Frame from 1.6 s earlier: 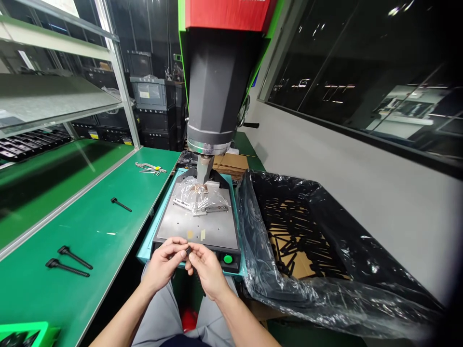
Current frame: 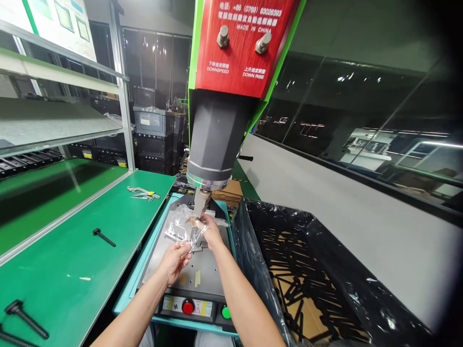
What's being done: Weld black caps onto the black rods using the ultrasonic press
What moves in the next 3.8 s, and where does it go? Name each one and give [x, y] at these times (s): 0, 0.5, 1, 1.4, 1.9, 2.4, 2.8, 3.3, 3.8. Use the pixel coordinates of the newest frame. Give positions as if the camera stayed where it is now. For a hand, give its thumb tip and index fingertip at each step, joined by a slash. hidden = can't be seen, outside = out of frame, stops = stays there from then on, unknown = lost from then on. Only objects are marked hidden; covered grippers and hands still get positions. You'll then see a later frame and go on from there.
right hand: [196, 221]/[198, 216] [200, 227]/[201, 222] [221, 277]/[221, 271] [231, 309]/[237, 287] [232, 313]/[238, 289] [238, 302]/[239, 290] [210, 250]/[207, 245] [199, 228]/[201, 217] [199, 223]/[200, 219]

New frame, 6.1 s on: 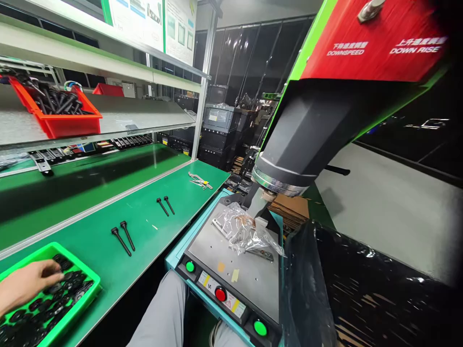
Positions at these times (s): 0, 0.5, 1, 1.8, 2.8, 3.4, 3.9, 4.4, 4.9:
black rod with round head: hidden hidden hidden [218, 322] [228, 310] [249, 267] [248, 239] [245, 233] [242, 229]
round black cap: hidden hidden [125, 256] [211, 290] [230, 281] [254, 252] hidden hidden hidden

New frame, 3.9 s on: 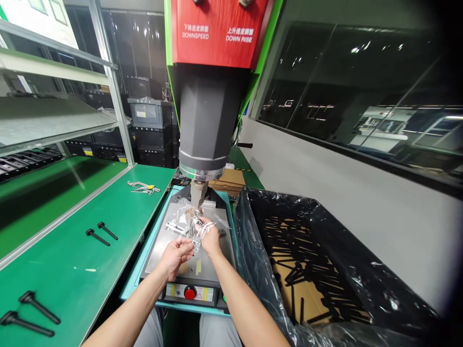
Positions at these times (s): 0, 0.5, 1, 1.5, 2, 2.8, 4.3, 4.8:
black rod with round head: [200, 230] [196, 226] [193, 223] stops
left hand: [195, 244]/[190, 242] [196, 243]/[190, 240] [196, 242]/[190, 240] [196, 244]/[190, 242] [194, 242]/[188, 241] [156, 257]/[152, 253] [153, 285]/[146, 269] [158, 267]/[159, 259]
right hand: [196, 226]/[198, 219] [196, 218]/[199, 214] [198, 211]/[197, 209] [200, 214]/[201, 209] [205, 238]/[204, 236] [229, 269]/[230, 258] [231, 295]/[239, 273] [236, 286]/[237, 274]

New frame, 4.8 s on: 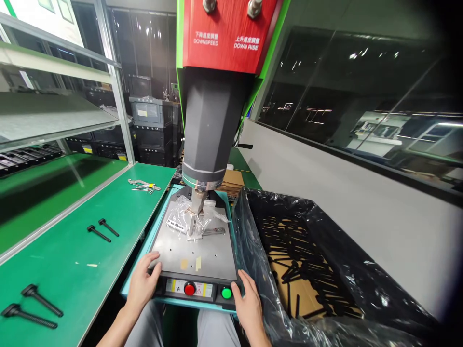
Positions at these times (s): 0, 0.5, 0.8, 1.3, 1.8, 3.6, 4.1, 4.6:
black rod with round head: [192, 223] [192, 223] [194, 218] [205, 260] [183, 272] [94, 239] stops
round black cap: hidden hidden hidden [211, 250] [190, 253] [89, 231] stops
left hand: [159, 263]/[159, 255] [190, 234]/[185, 232] [194, 229]/[186, 221] [192, 237]/[187, 232] [182, 296]/[182, 295] unknown
right hand: [234, 283]/[235, 271] [203, 231]/[203, 221] [195, 214]/[195, 206] [207, 250]/[210, 245] [187, 262]/[190, 254] unknown

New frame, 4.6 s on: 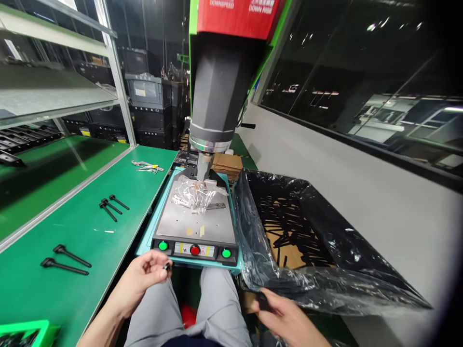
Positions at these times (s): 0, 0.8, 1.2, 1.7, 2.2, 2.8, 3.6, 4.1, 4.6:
black rod with round head: [265, 304] [198, 278] [202, 277] [206, 271] [207, 264] [211, 263] [224, 233] [208, 211] [204, 200]
round black cap: [166, 267] [195, 261] [199, 260] [203, 255] [206, 250] [210, 248] [223, 217] hidden hidden
left hand: [169, 275]/[168, 265] [194, 264]/[194, 256] [197, 259]/[199, 252] [199, 253]/[200, 247] [203, 246]/[203, 242] [207, 254]/[211, 245] [195, 222]/[193, 223] [201, 210]/[196, 209] [202, 208]/[197, 202]
right hand: [247, 308]/[246, 311] [198, 270]/[197, 284] [202, 265]/[202, 279] [207, 260]/[207, 276] [210, 256]/[210, 270] [212, 253]/[214, 269] [222, 216]/[220, 216] [206, 199]/[206, 198] [202, 191]/[203, 187]

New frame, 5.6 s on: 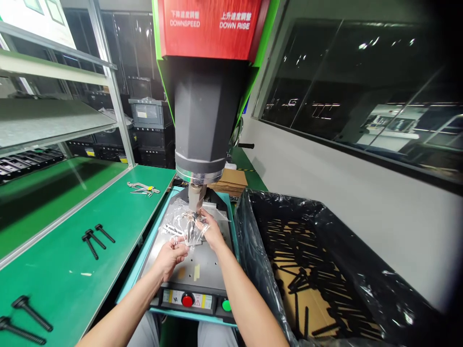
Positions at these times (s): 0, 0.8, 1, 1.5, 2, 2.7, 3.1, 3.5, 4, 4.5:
left hand: [190, 247]/[185, 238] [189, 247]/[183, 239] [188, 248]/[183, 239] [184, 250]/[179, 245] [146, 287]/[138, 273] [148, 291]/[141, 275] [145, 278]/[138, 269] [182, 249]/[183, 251] [188, 240]/[185, 237] [183, 228]/[181, 224]
right hand: [196, 222]/[199, 210] [195, 219]/[197, 211] [201, 230]/[201, 224] [208, 256]/[207, 254] [233, 303]/[241, 285] [230, 310]/[242, 288] [238, 305]/[243, 290] [212, 253]/[212, 248] [200, 227]/[200, 216] [194, 217]/[192, 212]

